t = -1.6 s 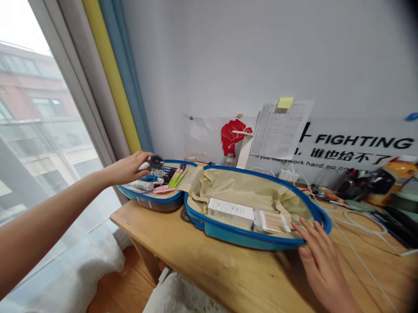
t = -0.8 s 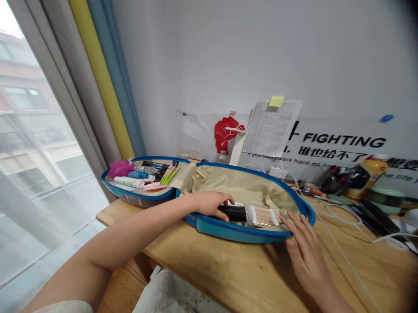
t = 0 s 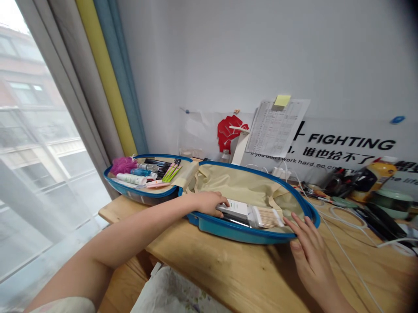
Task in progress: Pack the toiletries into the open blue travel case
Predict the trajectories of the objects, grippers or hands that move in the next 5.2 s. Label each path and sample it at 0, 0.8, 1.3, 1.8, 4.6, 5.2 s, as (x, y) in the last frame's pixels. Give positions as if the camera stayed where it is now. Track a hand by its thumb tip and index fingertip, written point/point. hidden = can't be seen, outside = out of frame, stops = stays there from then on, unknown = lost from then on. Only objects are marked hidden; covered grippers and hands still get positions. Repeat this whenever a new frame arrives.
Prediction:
blue translucent bottle: (141, 172) (141, 172) (141, 172) (141, 172) (141, 172) (224, 164)
left hand: (222, 218)/(228, 207) (188, 172)/(197, 169) (146, 166)/(154, 161) (150, 169)/(154, 163) unknown

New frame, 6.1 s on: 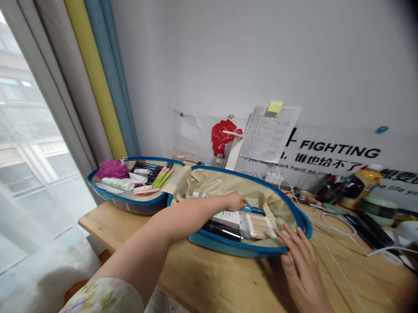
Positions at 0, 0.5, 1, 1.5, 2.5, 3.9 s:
white tube with green print: (118, 183) (118, 183) (120, 185) (122, 185) (215, 190) (208, 193)
left hand: (246, 206)/(246, 203) (247, 205)/(249, 201) (171, 167)/(178, 165) (113, 187)/(123, 183) (210, 193)/(213, 188) (138, 189)/(148, 186)

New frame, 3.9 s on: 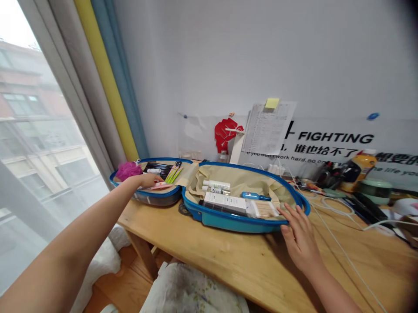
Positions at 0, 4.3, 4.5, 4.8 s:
small white tube with orange mark: (159, 183) (215, 179) stops
left hand: (155, 185)/(163, 183) (179, 163)/(181, 160) (167, 164)/(168, 161) (151, 171)/(152, 169)

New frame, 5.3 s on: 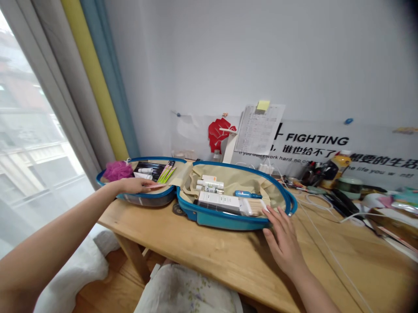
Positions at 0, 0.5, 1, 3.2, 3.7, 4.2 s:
flat pink puff: (153, 185) (197, 158) (231, 173) (211, 182) stops
left hand: (153, 189)/(157, 186) (186, 164)/(194, 156) (222, 177)/(226, 172) (215, 187)/(210, 188) (210, 174)/(212, 171) (137, 179)/(140, 175)

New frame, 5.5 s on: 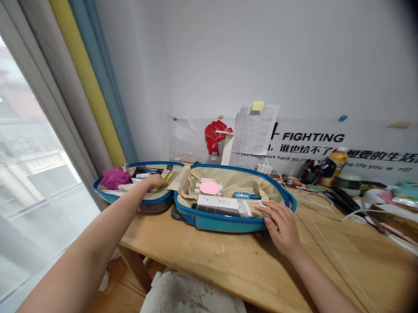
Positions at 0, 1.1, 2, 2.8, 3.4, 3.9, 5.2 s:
slim green and pink packet: (165, 175) (221, 199) stops
slim green and pink packet: (169, 176) (169, 176) (169, 176) (165, 176) (216, 176) (222, 202) (220, 203)
left hand: (168, 182)/(162, 185) (211, 201)/(211, 196) (214, 191)/(214, 184) (167, 184)/(161, 182) (209, 180)/(208, 176) (214, 204)/(214, 198) (213, 206)/(216, 196)

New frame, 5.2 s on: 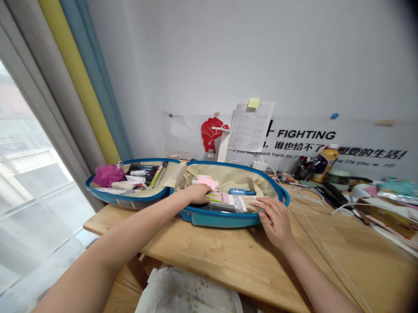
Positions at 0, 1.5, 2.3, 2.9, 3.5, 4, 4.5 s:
slim green and pink packet: (157, 176) (158, 172) (161, 171) (217, 194) (218, 201) (216, 201) (210, 200)
left hand: (209, 202)/(212, 193) (157, 180)/(154, 179) (158, 181)/(156, 180) (205, 194)/(211, 191) (204, 201)/(212, 198) (206, 200)/(214, 198) (154, 167)/(159, 165)

